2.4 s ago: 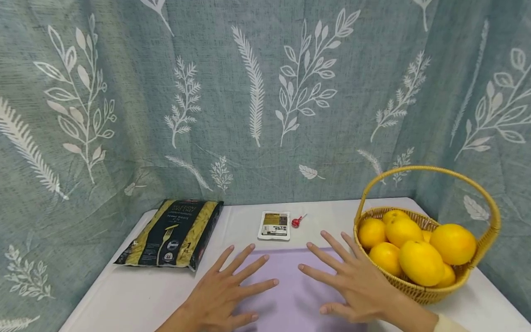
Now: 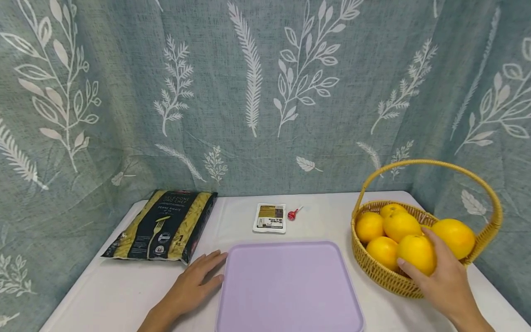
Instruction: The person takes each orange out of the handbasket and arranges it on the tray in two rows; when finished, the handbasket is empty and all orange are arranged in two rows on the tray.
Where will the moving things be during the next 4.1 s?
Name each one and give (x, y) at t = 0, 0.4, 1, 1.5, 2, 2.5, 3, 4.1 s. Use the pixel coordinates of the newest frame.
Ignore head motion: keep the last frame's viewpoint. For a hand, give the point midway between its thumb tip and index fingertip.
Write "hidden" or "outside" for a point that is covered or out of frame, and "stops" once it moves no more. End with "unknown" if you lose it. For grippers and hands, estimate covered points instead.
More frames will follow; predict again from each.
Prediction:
orange: (417, 255) (415, 251) (406, 233) (386, 216) (364, 209) (328, 220) (291, 238) (270, 247)
right hand: (396, 239) (394, 236) (383, 218) (364, 203) (343, 197) (307, 208) (272, 224) (254, 241)

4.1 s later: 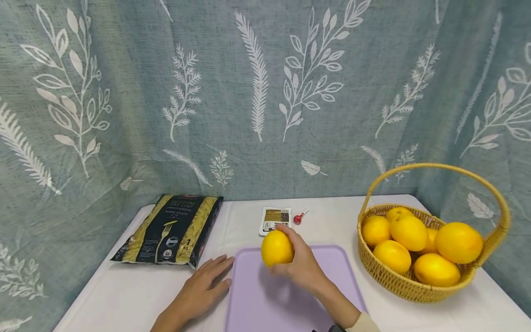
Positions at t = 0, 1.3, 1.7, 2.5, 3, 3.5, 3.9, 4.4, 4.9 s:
orange: (277, 250) (252, 255) stops
right hand: (261, 244) (242, 250) (243, 250) (241, 252) (242, 250) (251, 238) (269, 222) (296, 206) (341, 191)

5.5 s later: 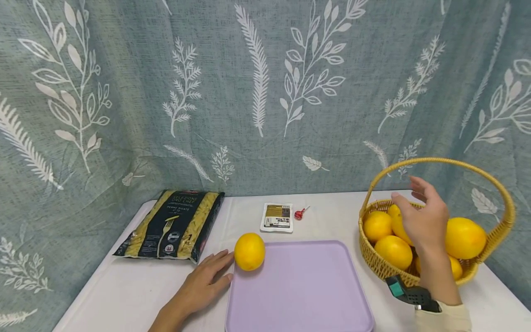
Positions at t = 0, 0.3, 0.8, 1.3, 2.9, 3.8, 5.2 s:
orange: (403, 229) (403, 229) (403, 229) (403, 229) (408, 226) (413, 217) (398, 207)
right hand: (389, 182) (395, 187) (394, 195) (389, 204) (388, 216) (395, 204) (376, 191)

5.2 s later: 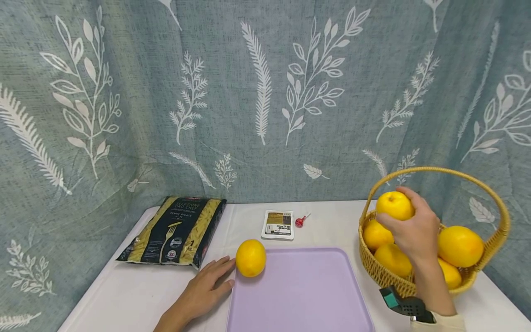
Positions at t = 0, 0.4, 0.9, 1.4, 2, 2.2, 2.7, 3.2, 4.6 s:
orange: (395, 209) (385, 209) (370, 211) (350, 214) (324, 225) (315, 230) (302, 242) (295, 253) (281, 256)
right hand: (375, 197) (366, 198) (350, 200) (332, 205) (305, 214) (297, 220) (284, 228) (277, 235) (268, 242)

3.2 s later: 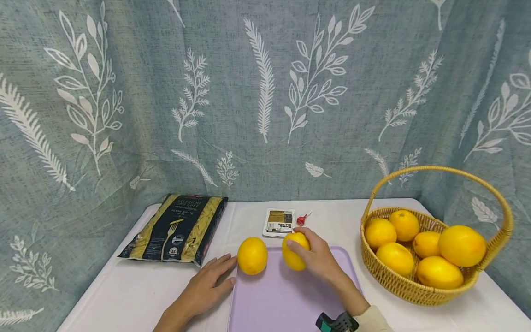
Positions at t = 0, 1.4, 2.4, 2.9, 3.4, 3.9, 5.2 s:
orange: (296, 251) (282, 254) stops
right hand: (279, 233) (270, 240) (279, 231) (291, 221) (317, 207) (339, 198) (401, 195)

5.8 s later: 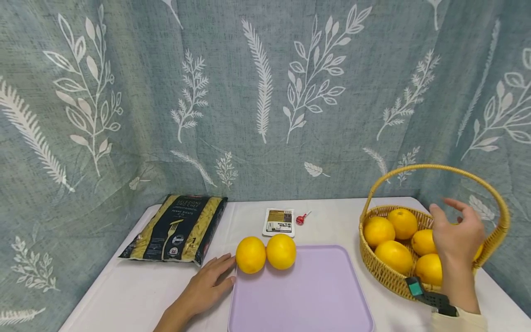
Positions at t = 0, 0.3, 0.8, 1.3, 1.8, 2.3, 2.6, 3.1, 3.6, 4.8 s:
orange: (465, 245) (465, 245) (465, 245) (465, 245) (457, 244) (456, 244) (454, 243) (446, 241) (444, 240) (422, 222)
right hand: (425, 201) (432, 204) (437, 211) (431, 217) (430, 225) (428, 227) (428, 226) (422, 222) (425, 225) (403, 207)

